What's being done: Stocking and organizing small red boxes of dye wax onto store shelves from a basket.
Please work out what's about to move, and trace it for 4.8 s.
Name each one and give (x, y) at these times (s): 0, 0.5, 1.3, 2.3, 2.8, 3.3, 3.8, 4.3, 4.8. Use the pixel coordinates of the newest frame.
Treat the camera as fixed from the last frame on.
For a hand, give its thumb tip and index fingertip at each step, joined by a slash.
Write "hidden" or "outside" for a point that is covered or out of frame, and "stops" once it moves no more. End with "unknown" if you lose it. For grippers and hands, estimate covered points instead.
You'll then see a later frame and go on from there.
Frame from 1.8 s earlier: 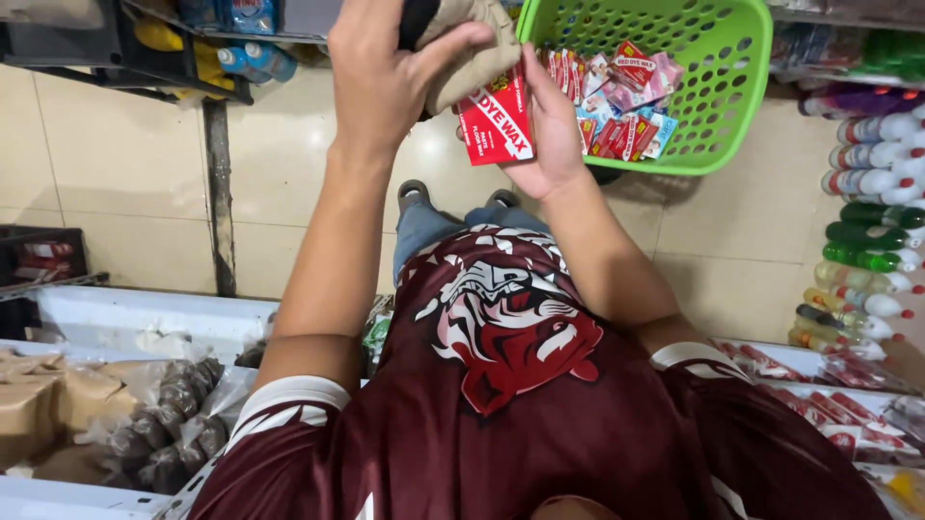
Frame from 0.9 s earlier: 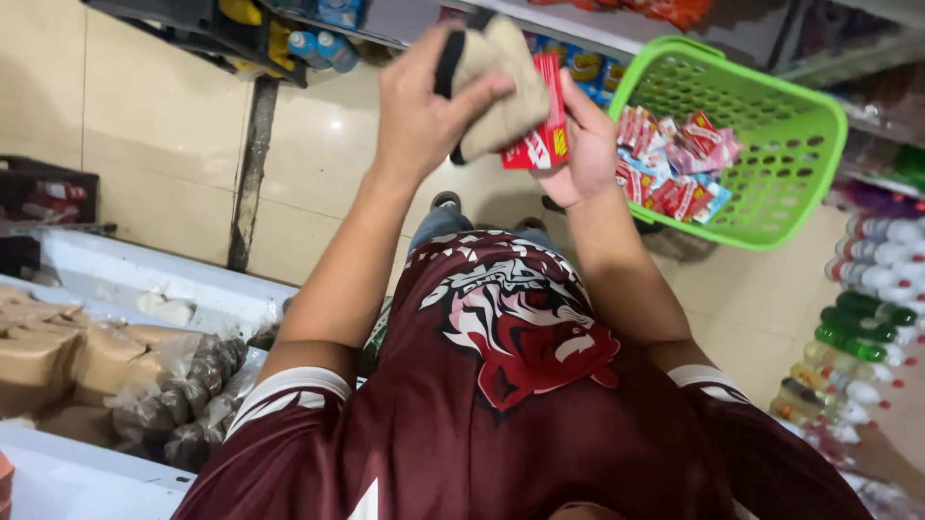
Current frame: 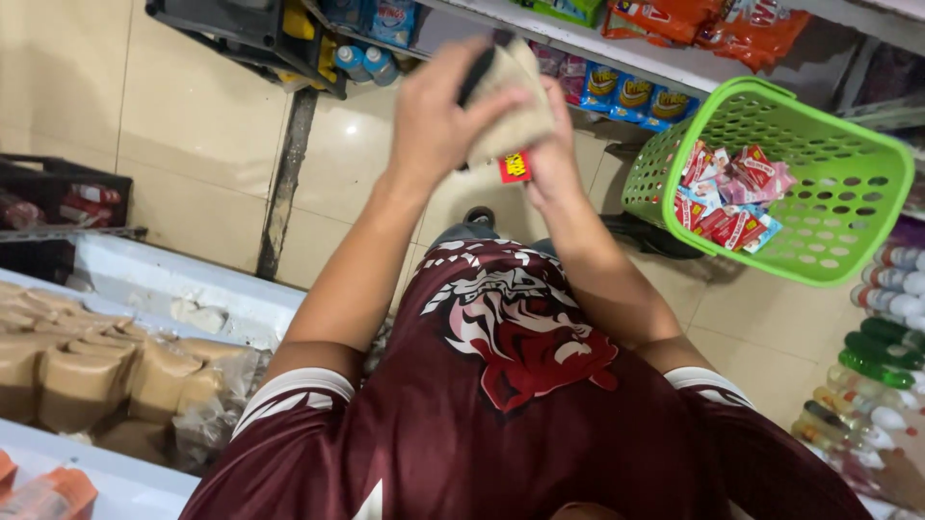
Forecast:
beige cloth with black trim: (506, 95) (545, 126) (592, 58) (746, 171) (755, 162) (672, 159) (600, 112) (528, 99) (494, 107)
red dye wax box: (516, 159) (538, 153) (574, 144) (680, 217) (775, 167) (710, 162) (600, 169) (542, 156) (528, 143)
left hand: (527, 99)/(496, 44) (568, 130)/(552, 71) (624, 56)/outside (764, 184)/(771, 123) (784, 163)/(764, 111) (690, 158)/(667, 117) (627, 111)/(595, 50) (552, 87)/(504, 46) (506, 82)/(457, 91)
right hand: (520, 102)/(522, 80) (555, 105)/(562, 80) (616, 99)/(613, 78) (738, 162)/(732, 141) (814, 165)/(784, 132) (753, 151)/(720, 131) (649, 130)/(601, 109) (568, 109)/(524, 101) (533, 92)/(491, 105)

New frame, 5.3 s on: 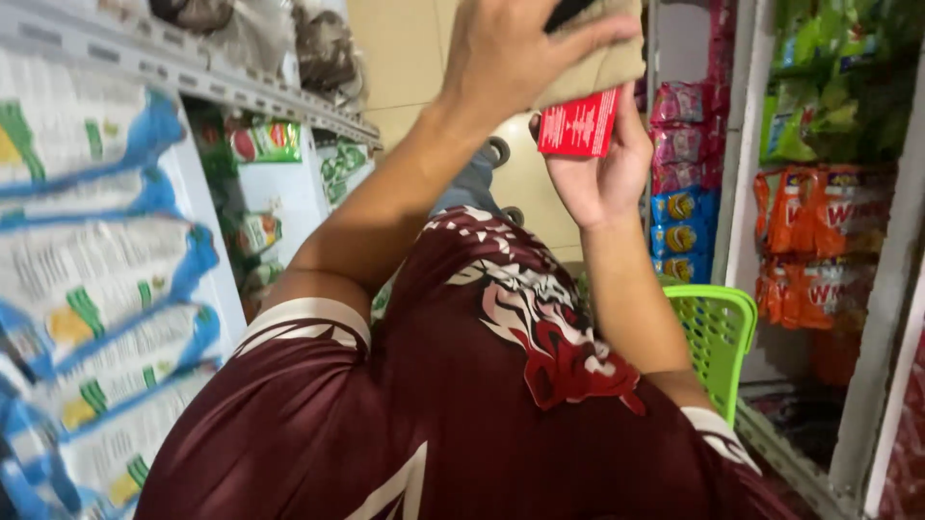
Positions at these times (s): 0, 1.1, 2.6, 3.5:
beige cloth with black trim: hidden (708, 36) (672, 230) (673, 266)
red dye wax box: (580, 116) (633, 116) (674, 286) (660, 310)
right hand: (630, 89)/(603, 81) (713, 79)/(719, 12) (653, 291)/(692, 299) (647, 332)/(685, 306)

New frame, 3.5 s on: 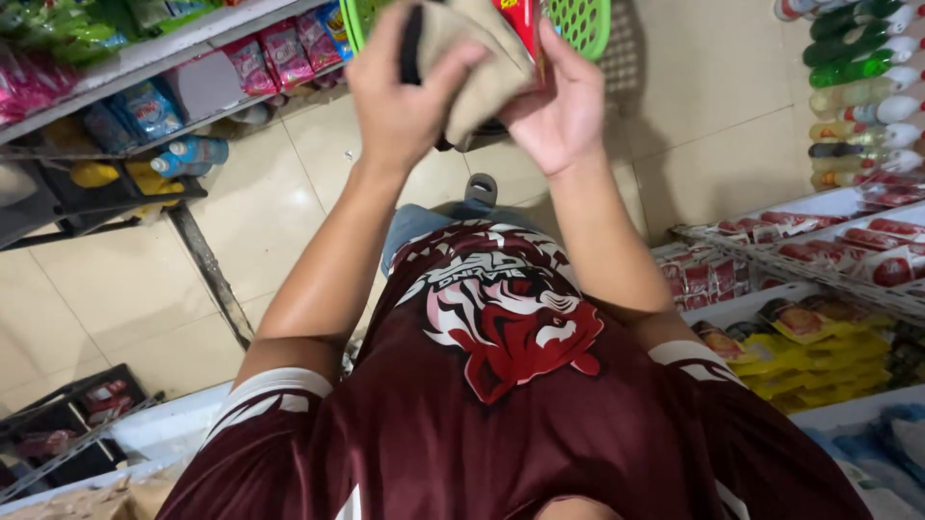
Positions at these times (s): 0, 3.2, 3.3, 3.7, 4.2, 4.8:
beige cloth with black trim: (465, 61) (504, 33) (483, 39) (416, 58) (498, 73) outside
red dye wax box: (520, 32) (508, 148) (518, 115) outside outside outside
left hand: (483, 57)/(439, 9) (539, 15)/outside unknown
right hand: (547, 32)/(507, 10) (535, 163)/(507, 99) (536, 119)/(499, 38) (564, 1)/outside outside outside

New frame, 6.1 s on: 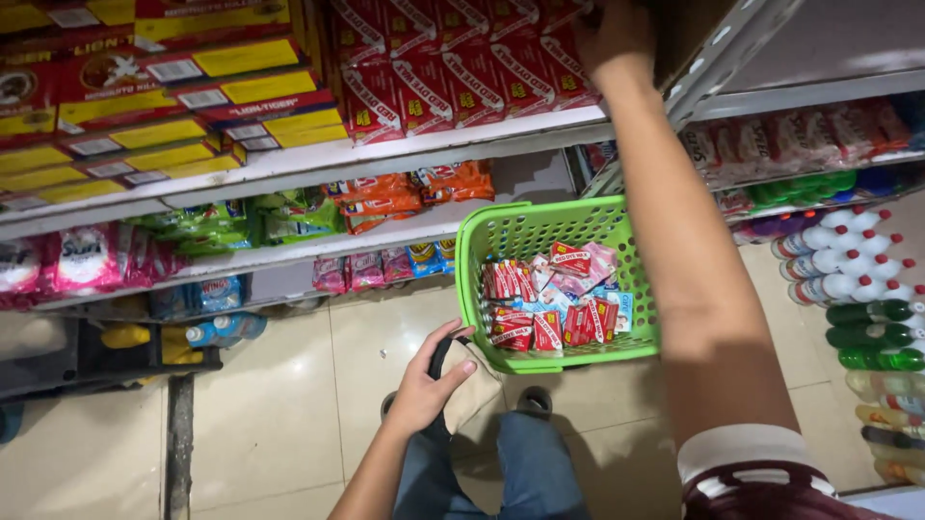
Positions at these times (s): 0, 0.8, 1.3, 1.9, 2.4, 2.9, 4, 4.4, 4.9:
beige cloth with black trim: (468, 383) (451, 396) (438, 415) (441, 412) (403, 407) (293, 462) outside outside (428, 518)
red dye wax box: hidden hidden hidden hidden (556, 289) (398, 394) (400, 438) (419, 438) (450, 440)
left hand: (471, 369)/(460, 324) (448, 376)/(440, 349) (429, 396)/(419, 375) (428, 393)/(419, 374) (380, 394)/(389, 369) (304, 452)/(258, 426) (282, 519)/(220, 508) outside (446, 518)/(414, 474)
right hand: (585, 17)/(601, 1) (520, 296)/(541, 275) (511, 282)/(532, 269) (511, 297)/(520, 268) (546, 282)/(547, 272) (391, 366)/(380, 346) (381, 417)/(370, 384) (412, 418)/(401, 381) (478, 420)/(475, 377)

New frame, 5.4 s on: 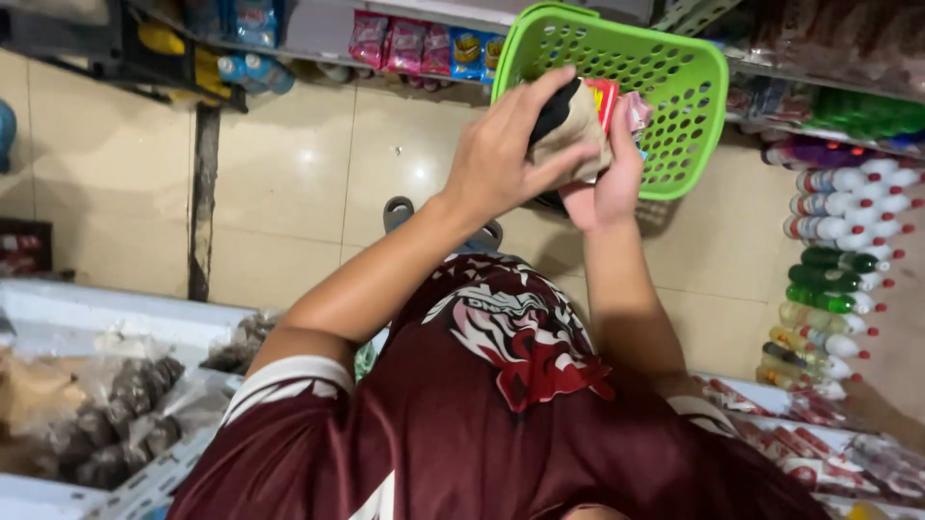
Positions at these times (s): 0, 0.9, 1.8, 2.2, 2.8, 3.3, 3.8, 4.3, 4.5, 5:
beige cloth with black trim: (568, 133) (508, 95) (557, 7) (626, 31) (698, 82) (725, 37) (739, 24) (740, 77) (724, 62) (686, 76)
red dye wax box: (600, 116) hidden (562, 82) (606, 89) (710, 46) (687, 112) (659, 111) (699, 145) (678, 141) (660, 146)
left hand: (592, 151)/(567, 71) (533, 109)/(528, 29) (574, 6)/outside (644, 43)/outside (709, 84)/(717, 14) (755, 18)/outside outside (758, 80)/outside (740, 67)/outside (702, 83)/outside
right hand: (625, 102)/(565, 86) (543, 64)/(517, 39) (614, 42)/(577, 14) (662, 31)/(616, 4) (750, 36)/outside (730, 57)/(690, 27) (688, 71)/(694, 34) (714, 87)/(734, 45) (695, 97)/(712, 56) (678, 89)/(693, 39)

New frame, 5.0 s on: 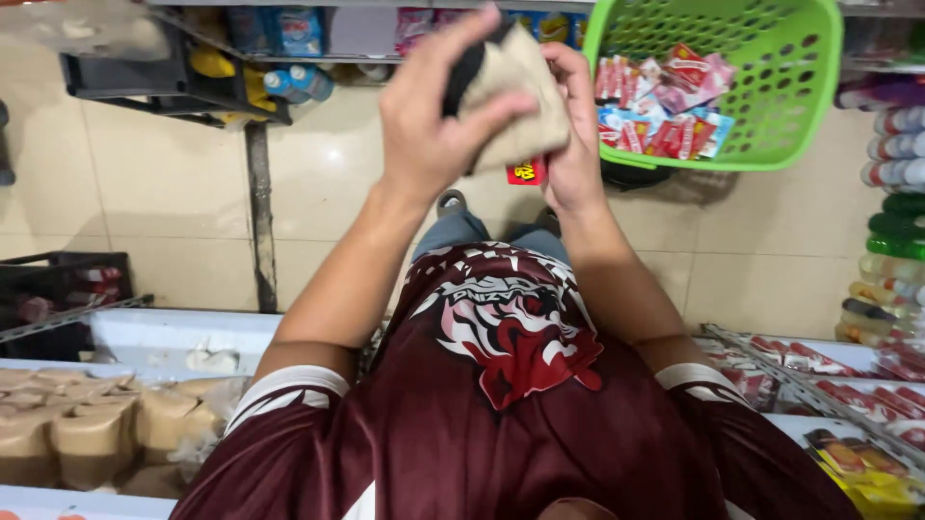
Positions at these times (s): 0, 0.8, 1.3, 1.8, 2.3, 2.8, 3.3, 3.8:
beige cloth with black trim: (509, 98) (535, 148) (563, 145) (556, 104) (506, 55) (551, 93) (537, 71) (584, 87)
red dye wax box: (525, 165) (558, 96) (562, 80) (577, 126) (528, 119) (552, 144) (566, 130) (562, 146)
left hand: (536, 102)/(486, 16) (561, 168)/(554, 81) (588, 165)/(584, 87) (581, 114)/(557, 33) (523, 15)/outside (581, 92)/(553, 15) (566, 52)/outside (608, 89)/(590, 27)
right hand: (534, 105)/(540, 52) (598, 83)/(568, 36) (610, 85)/(576, 43) (606, 88)/(577, 48) (558, 113)/(550, 47) (583, 99)/(564, 69) (593, 110)/(569, 73) (609, 104)/(586, 83)

